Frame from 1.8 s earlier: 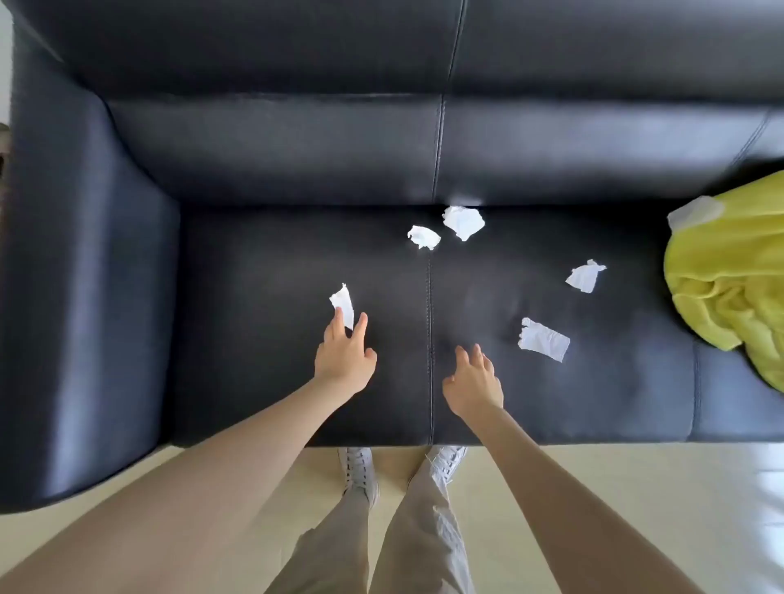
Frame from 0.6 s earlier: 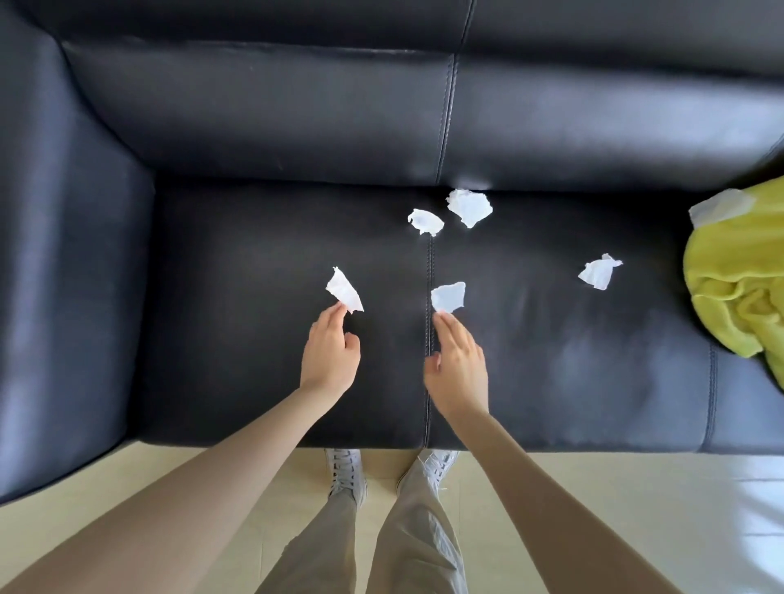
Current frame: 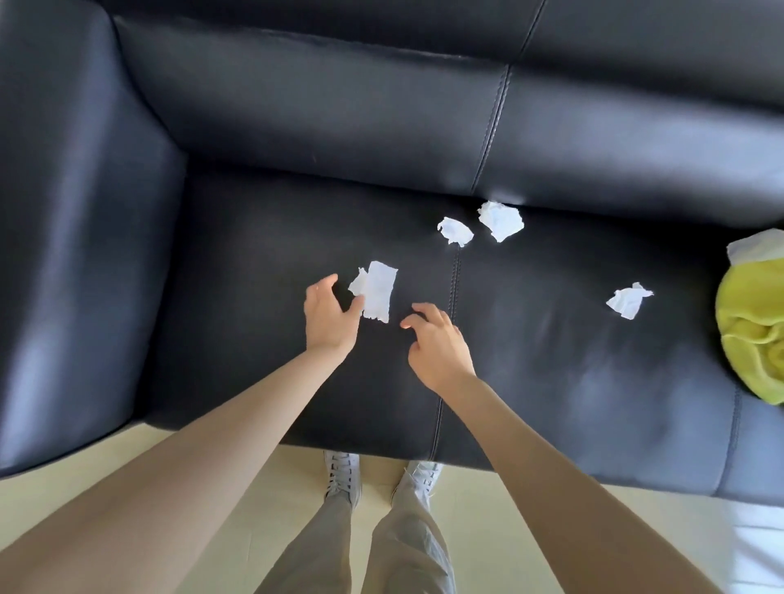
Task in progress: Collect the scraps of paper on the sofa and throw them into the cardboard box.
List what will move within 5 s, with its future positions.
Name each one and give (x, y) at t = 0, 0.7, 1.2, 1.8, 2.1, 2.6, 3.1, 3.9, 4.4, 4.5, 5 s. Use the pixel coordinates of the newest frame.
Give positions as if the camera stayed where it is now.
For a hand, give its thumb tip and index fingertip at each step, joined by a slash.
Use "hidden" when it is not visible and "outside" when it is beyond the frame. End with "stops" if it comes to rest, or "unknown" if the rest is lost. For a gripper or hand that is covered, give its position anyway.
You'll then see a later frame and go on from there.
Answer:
white paper scrap: (359, 284) (377, 282) (402, 288) (480, 306) (492, 302) (461, 298) (435, 291) (411, 311) (417, 303) (417, 304) (434, 316)
white paper scrap: (628, 300) (628, 300) (628, 300) (628, 300) (628, 300) (624, 276) (443, 302) hidden hidden hidden hidden
white paper scrap: (500, 220) (500, 220) (500, 220) (500, 220) (500, 220) (500, 220) (500, 220) (486, 239) (431, 313) (428, 318) hidden
left hand: (357, 294)/(334, 275) (369, 286)/(363, 279) (387, 269)/(404, 279) (474, 305)/(473, 289) (476, 295)/(481, 283) (445, 295)/(453, 280) (452, 285)/(429, 283) (397, 307)/(401, 298) (411, 278)/(415, 292) (421, 282)/(413, 293) (445, 313)/(429, 298)
right hand: (424, 340)/(405, 317) (456, 283)/(454, 248) (441, 350)/(415, 320) (581, 334)/(584, 293) (603, 336)/(616, 302) (617, 314)/(620, 293) (488, 330)/(459, 322) (495, 280)/(487, 257) (451, 305)/(447, 297) (444, 311)/(437, 310) (443, 333)/(432, 331)

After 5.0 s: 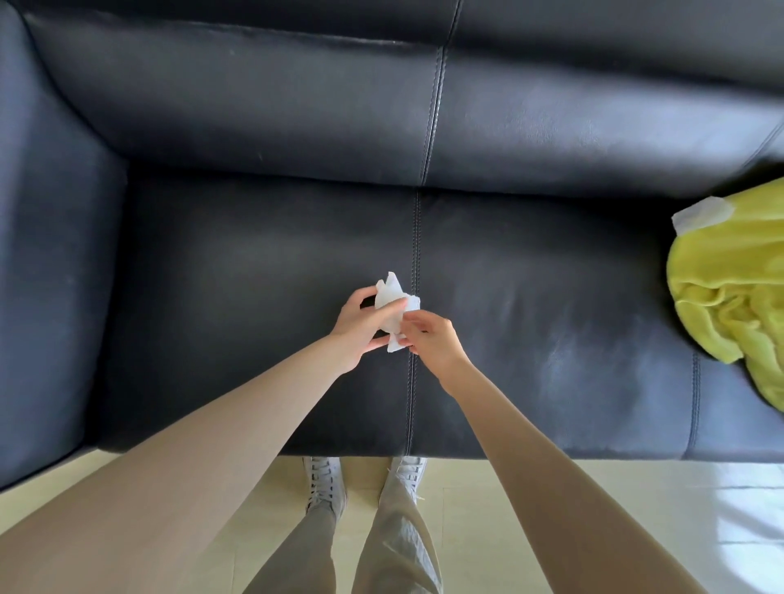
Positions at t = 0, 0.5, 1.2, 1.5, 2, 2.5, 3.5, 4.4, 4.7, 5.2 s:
white paper scrap: (393, 306) (438, 294) (640, 275) (686, 242) (687, 262) (767, 281) outside outside outside outside
white paper scrap: (702, 214) (702, 214) (702, 214) (715, 212) (702, 245) hidden hidden hidden hidden hidden
left hand: (405, 302)/(389, 290) (429, 290)/(428, 281) (641, 266)/(624, 269) (670, 239)/(679, 240) (681, 268)/(678, 262) (769, 273)/(751, 269) outside outside outside outside
right hand: (406, 323)/(394, 322) (486, 335)/(478, 321) (701, 277)/(689, 251) (725, 232)/(714, 206) (748, 291)/(728, 266) outside/(781, 320) outside outside outside outside

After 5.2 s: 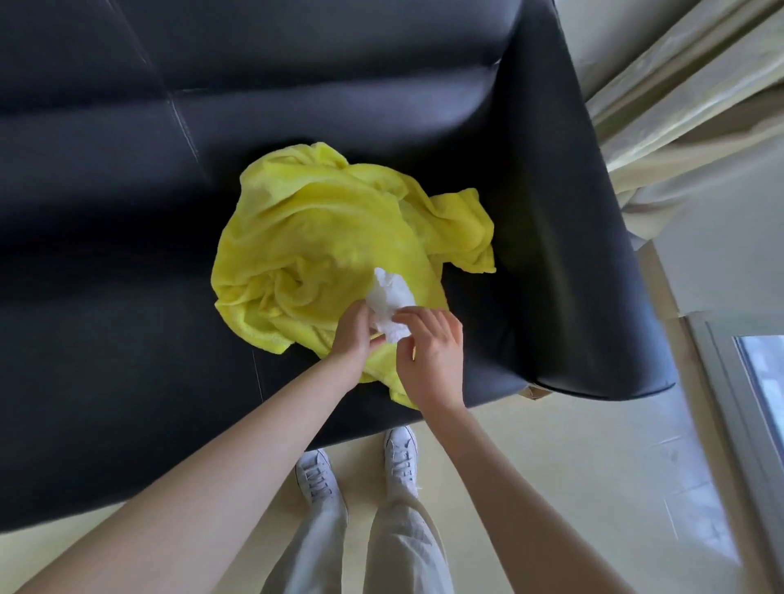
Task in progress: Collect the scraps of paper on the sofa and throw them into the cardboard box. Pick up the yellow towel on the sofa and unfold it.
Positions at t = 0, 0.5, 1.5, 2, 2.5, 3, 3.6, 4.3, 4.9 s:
white paper scrap: (388, 306) (497, 327) (705, 388) (648, 376) (633, 347) (622, 328) hidden hidden hidden
yellow towel: (337, 251) (337, 251) (337, 251) (337, 251) (337, 251) (337, 251) (337, 251) (347, 265) (336, 265)
left hand: (372, 314)/(386, 307) (494, 328)/(489, 322) (714, 366)/(703, 349) (636, 351)/(630, 346) (620, 329)/(609, 322) (666, 288)/(663, 287) (510, 210)/(515, 210) (336, 355)/(331, 343) (334, 313)/(332, 310)
right hand: (413, 337)/(395, 319) (522, 341)/(529, 325) (699, 402)/(693, 397) (654, 388)/(649, 382) (637, 362)/(629, 366) (651, 342)/(641, 337) (574, 246)/(564, 235) (397, 373)/(395, 345) (375, 332)/(375, 349)

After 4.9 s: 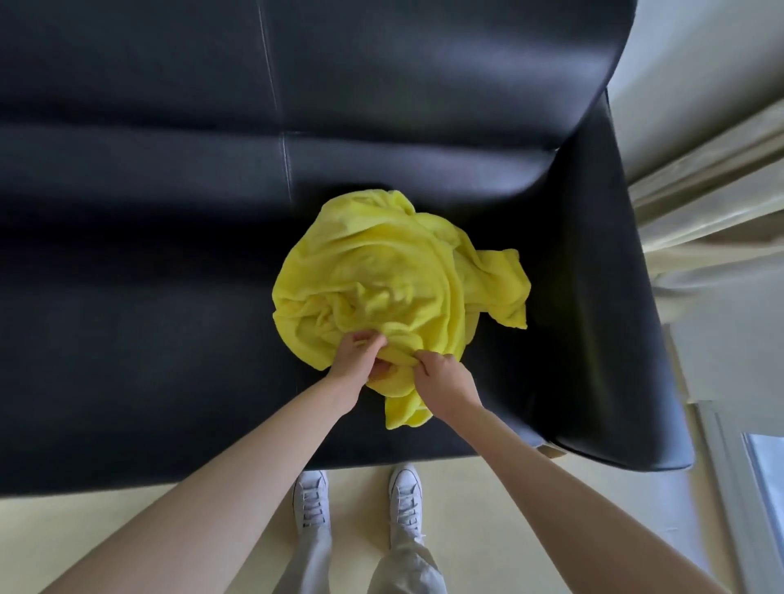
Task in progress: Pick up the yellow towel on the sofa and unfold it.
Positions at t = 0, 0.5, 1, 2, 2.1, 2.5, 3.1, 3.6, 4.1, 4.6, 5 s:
yellow towel: (386, 294) (431, 264) (550, 53) outside outside outside outside outside outside outside outside
left hand: (389, 337)/(385, 334) (460, 127)/(431, 159) unknown
right hand: (422, 361)/(418, 376) (559, 103)/(502, 133) unknown

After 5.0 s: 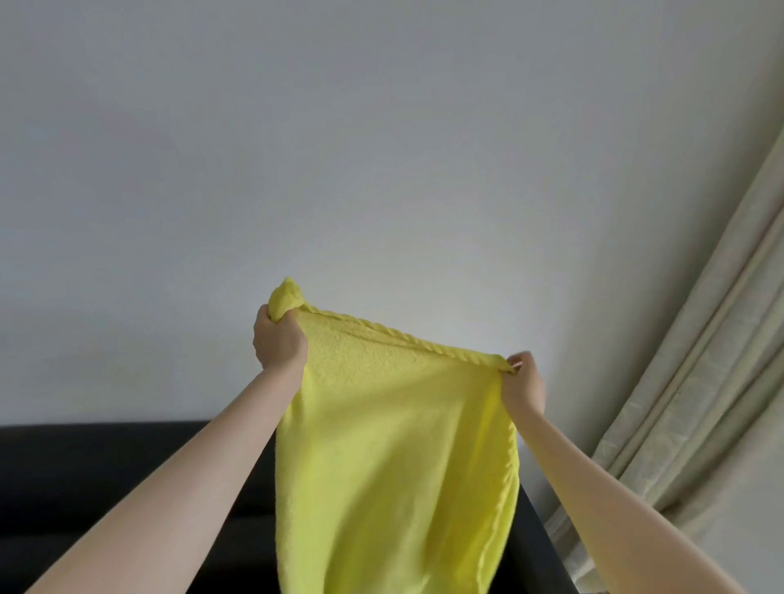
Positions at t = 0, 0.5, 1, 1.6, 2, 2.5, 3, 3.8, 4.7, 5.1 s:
yellow towel: (392, 453) (362, 457) (384, 498) (329, 540) (352, 575) outside (376, 569) (497, 474) outside outside
left hand: (281, 307)/(288, 314) (218, 303)/(228, 308) (372, 414)/(354, 366) (321, 383)/(337, 372) (367, 456)/(342, 417) (369, 402)/(381, 390) (358, 363)/(366, 361) (404, 381)/(412, 398) (29, 563)/(36, 577) outside
right hand: (513, 378)/(508, 367) (513, 448)/(512, 455) (386, 386)/(390, 376) (408, 444)/(422, 445) (381, 389)/(377, 390) (389, 484)/(382, 446) (393, 489)/(377, 496) (564, 268)/(554, 287) (267, 464)/(280, 474) (199, 518)/(210, 523)

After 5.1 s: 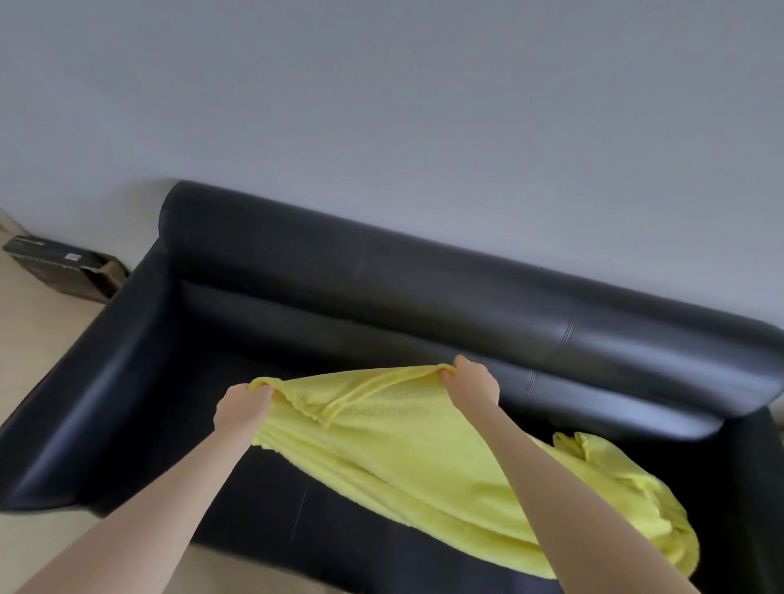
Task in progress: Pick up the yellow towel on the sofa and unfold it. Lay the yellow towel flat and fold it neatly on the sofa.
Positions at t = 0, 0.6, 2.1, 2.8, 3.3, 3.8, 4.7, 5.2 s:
yellow towel: (453, 465) (361, 433) (302, 409) (343, 436) (329, 439) (316, 437) (313, 437) (282, 444)
left hand: (263, 390)/(260, 399) (193, 364)/(177, 387) (208, 385)/(209, 362) (281, 436)/(277, 439) (263, 418)/(264, 423) (215, 432)/(208, 444) (239, 466)/(244, 463) (184, 428)/(186, 430)
right hand: (445, 366)/(455, 374) (333, 377)/(338, 383) (249, 399)/(258, 391) (368, 491)/(366, 490) (334, 466)/(335, 470) (283, 469)/(296, 447) (273, 495)/(286, 470) (205, 476)/(221, 475)

